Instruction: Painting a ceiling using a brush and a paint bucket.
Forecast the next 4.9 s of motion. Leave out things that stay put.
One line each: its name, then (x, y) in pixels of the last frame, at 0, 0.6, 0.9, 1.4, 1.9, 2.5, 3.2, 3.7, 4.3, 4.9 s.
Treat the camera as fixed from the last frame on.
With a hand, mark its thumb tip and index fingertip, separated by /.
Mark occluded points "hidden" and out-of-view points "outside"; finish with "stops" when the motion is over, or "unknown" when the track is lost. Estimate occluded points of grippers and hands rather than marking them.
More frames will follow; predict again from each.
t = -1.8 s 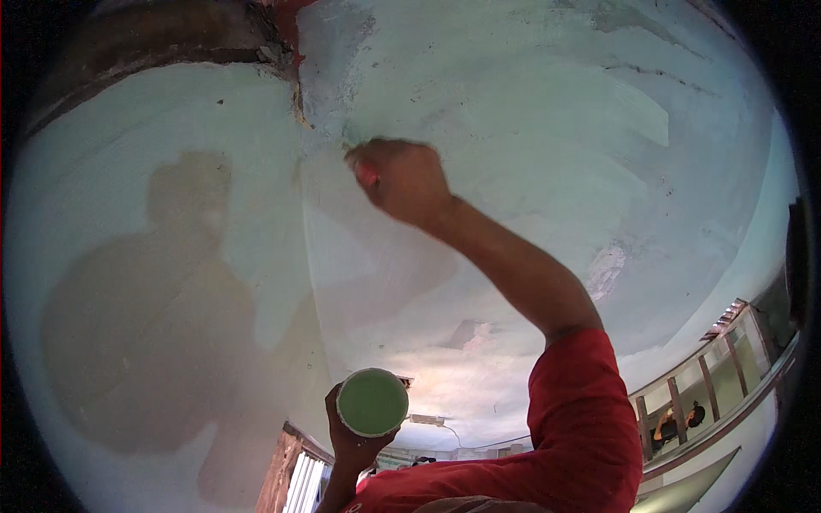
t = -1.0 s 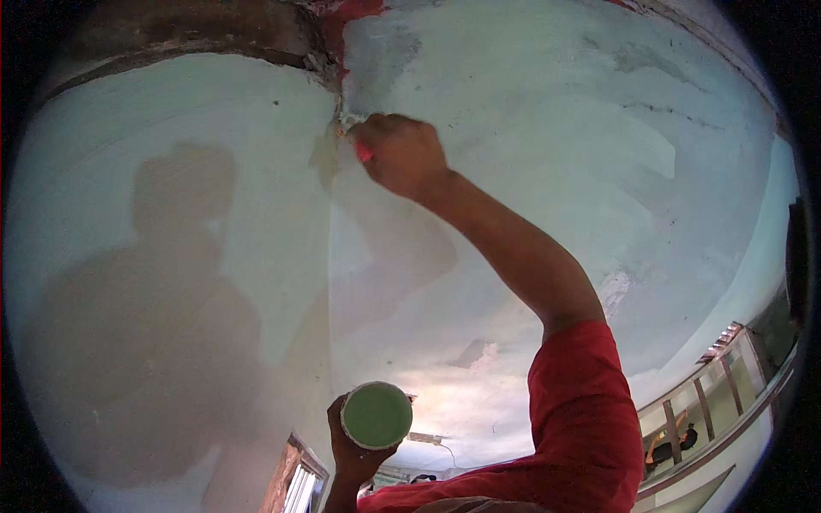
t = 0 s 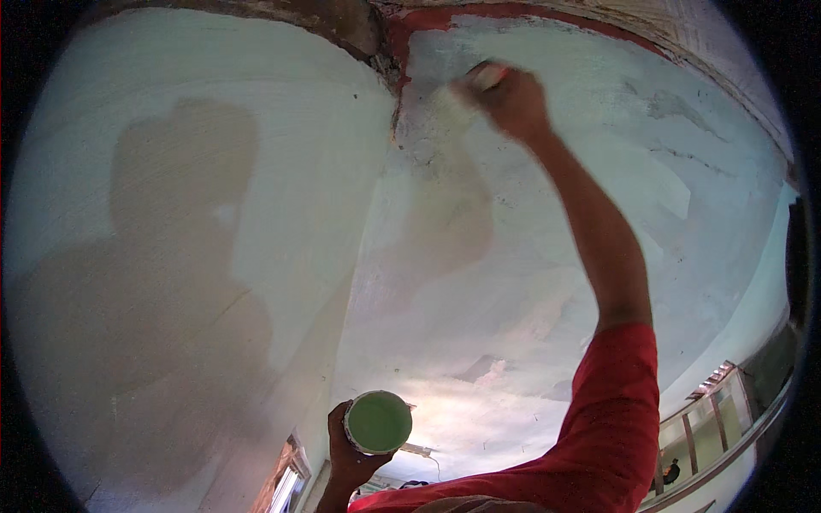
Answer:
small green paint bucket: (377, 422) (378, 421) (382, 418) (387, 420) (385, 422) (386, 426) (399, 427) (407, 431) (413, 441) (415, 446)
paintbrush with red-tipped handle: (470, 85) (421, 136) (475, 82) (504, 49) (418, 181) (443, 195) (497, 193) (658, 106) (612, 143) (511, 288)
left hand: (397, 448)/(354, 405) (398, 448)/(352, 406) (400, 444)/(357, 401) (403, 445)/(361, 402) (401, 448)/(358, 404) (404, 454)/(360, 409) (417, 455)/(376, 407) (428, 457)/(384, 412) (434, 468)/(391, 423) (438, 472)/(394, 430)
right hand: (462, 85)/(477, 84) (432, 140)/(426, 132) (478, 101)/(471, 95) (489, 52)/(502, 45) (423, 196)/(420, 191) (444, 215)/(436, 212) (496, 217)/(493, 205) (646, 93)/(650, 97) (613, 142)/(612, 136) (512, 300)/(516, 292)

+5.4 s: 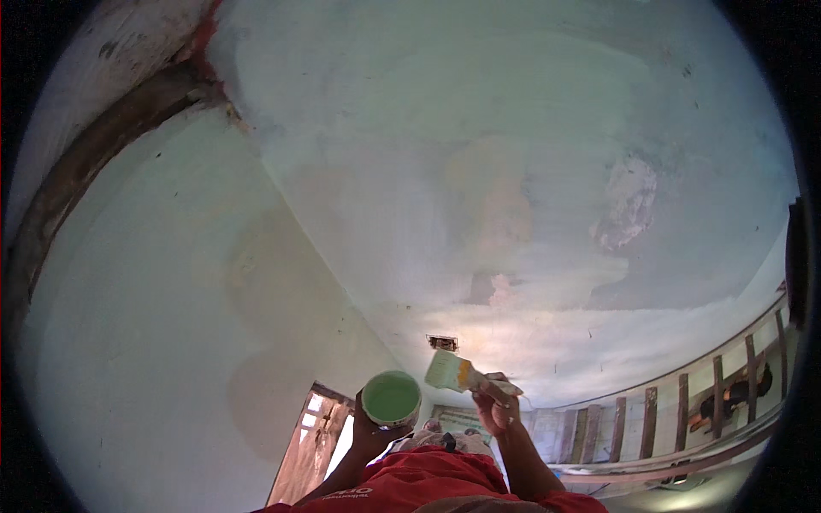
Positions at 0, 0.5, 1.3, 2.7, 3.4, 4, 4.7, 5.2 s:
small green paint bucket: (390, 399) (450, 385) (477, 362) (465, 372) (455, 361) (422, 356) (391, 338) (380, 332)
paintbrush with red-tipped handle: (468, 377) (538, 395) (557, 385) (495, 394) (495, 373) (463, 355) (415, 330) (420, 298)
left hand: (411, 428)/(379, 388) (456, 419)/(445, 369) (477, 392)/(463, 331) (473, 395)/(445, 343) (464, 394)/(434, 339) (432, 387)/(394, 340) (405, 367)/(362, 326) (397, 365)/(354, 321)
right hand: (484, 383)/(490, 380) (556, 401)/(557, 405) (577, 415)/(578, 395) (492, 405)/(501, 393) (517, 388)/(525, 377) (515, 353)/(495, 363) (443, 337)/(448, 343) (458, 295)/(432, 299)

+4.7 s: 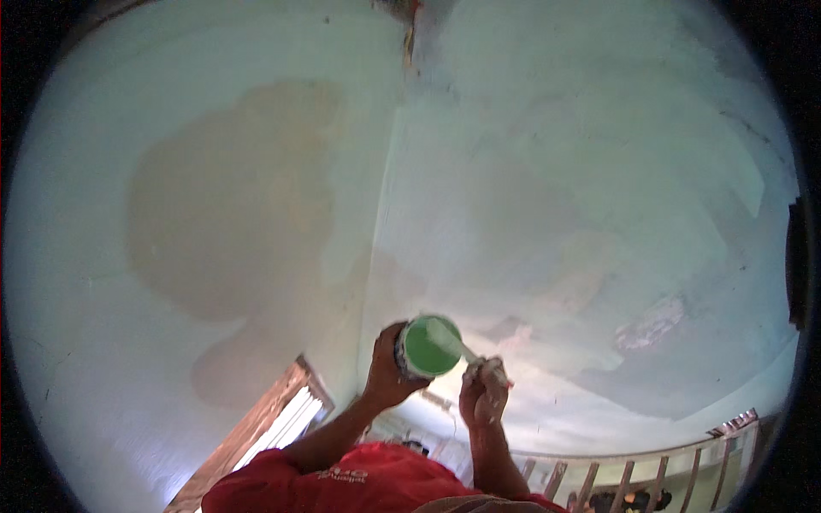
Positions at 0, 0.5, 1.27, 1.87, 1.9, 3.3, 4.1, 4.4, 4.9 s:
small green paint bucket: (428, 346) (425, 338) (406, 356) (394, 352) stops
paintbrush with red-tipped handle: (463, 350) (478, 325) outside outside outside (429, 43) (450, 81) (445, 99) (423, 98)
left hand: (431, 377)/(404, 324) (429, 374)/(402, 318) (412, 387)/(379, 337) (398, 383)/(364, 334) (398, 383)/(364, 334) (398, 386)/(363, 335) stops
right hand: (488, 366)/(488, 372) (513, 336)/(489, 330) outside outside outside (429, 46)/(438, 41) (454, 83)/(453, 72) (452, 126)/(439, 116) (417, 134)/(421, 126)

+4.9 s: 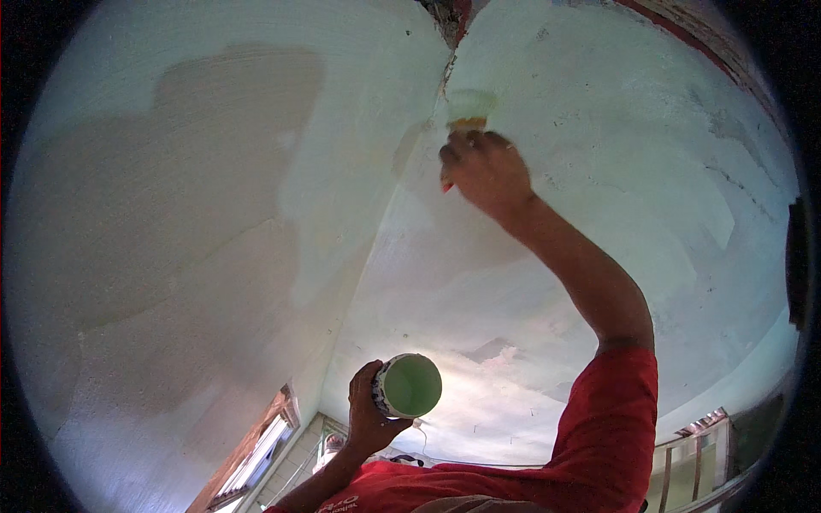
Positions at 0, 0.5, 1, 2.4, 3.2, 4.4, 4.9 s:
paintbrush with red-tipped handle: (464, 128) (462, 105) (474, 133) (432, 190) (466, 187) (552, 154) (460, 247)
right hand: (452, 164)/(459, 157) (469, 114)/(464, 99) (465, 143)/(471, 134) (429, 196)/(435, 189) (452, 216)/(454, 205) (558, 157)/(559, 143) (460, 272)/(456, 259)

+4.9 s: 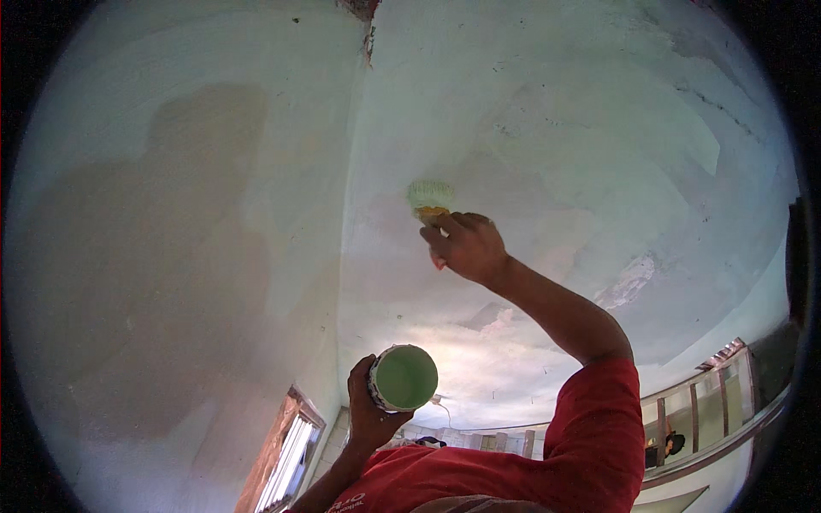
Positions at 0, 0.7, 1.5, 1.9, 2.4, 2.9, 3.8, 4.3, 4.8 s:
small green paint bucket: (404, 378) (403, 378) (411, 377) (414, 378) (410, 371) (400, 368) (386, 365) (388, 365) (381, 361)
paintbrush with red-tipped handle: (432, 215) (482, 160) (593, 39) (466, 244) outside (420, 95) (463, 9) outside outside
left hand: (414, 407)/(373, 361) (414, 408)/(374, 363) (421, 406)/(383, 362) (424, 407)/(386, 362) (422, 399)/(381, 357) (412, 397)/(370, 355) (400, 395)/(355, 354) (400, 396)/(356, 354) (395, 390)/(350, 351)
right hand: (438, 242)/(430, 229) (480, 193)/(471, 180) (593, 40)/(594, 29) (472, 261)/(464, 251) outside (418, 109)/(421, 97) (482, 36)/(467, 30) (435, 7)/(422, 2) outside

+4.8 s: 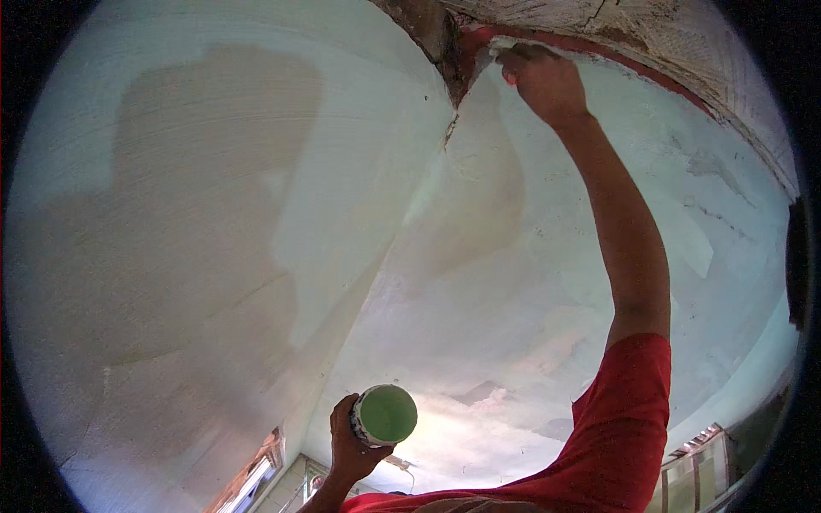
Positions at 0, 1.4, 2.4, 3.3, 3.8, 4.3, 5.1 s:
small green paint bucket: (385, 416) (390, 413) (399, 416) (397, 420) (395, 420) (397, 421) (400, 426)
paintbrush with red-tipped handle: (503, 51) (483, 46) (489, 77) (499, 68) (482, 42) (485, 52) (494, 39)
left hand: (392, 445)/(356, 400) (397, 444)/(361, 398) (405, 446)/(370, 398) (403, 448)/(368, 402) (401, 450)/(364, 405) (402, 449)/(368, 403) (403, 455)/(372, 409)
right hand: (520, 72)/(506, 57) (507, 69)/(495, 59) (506, 117)/(497, 110) (517, 95)/(504, 80) (507, 66)/(493, 56) (504, 73)/(488, 62) (517, 58)/(497, 42)

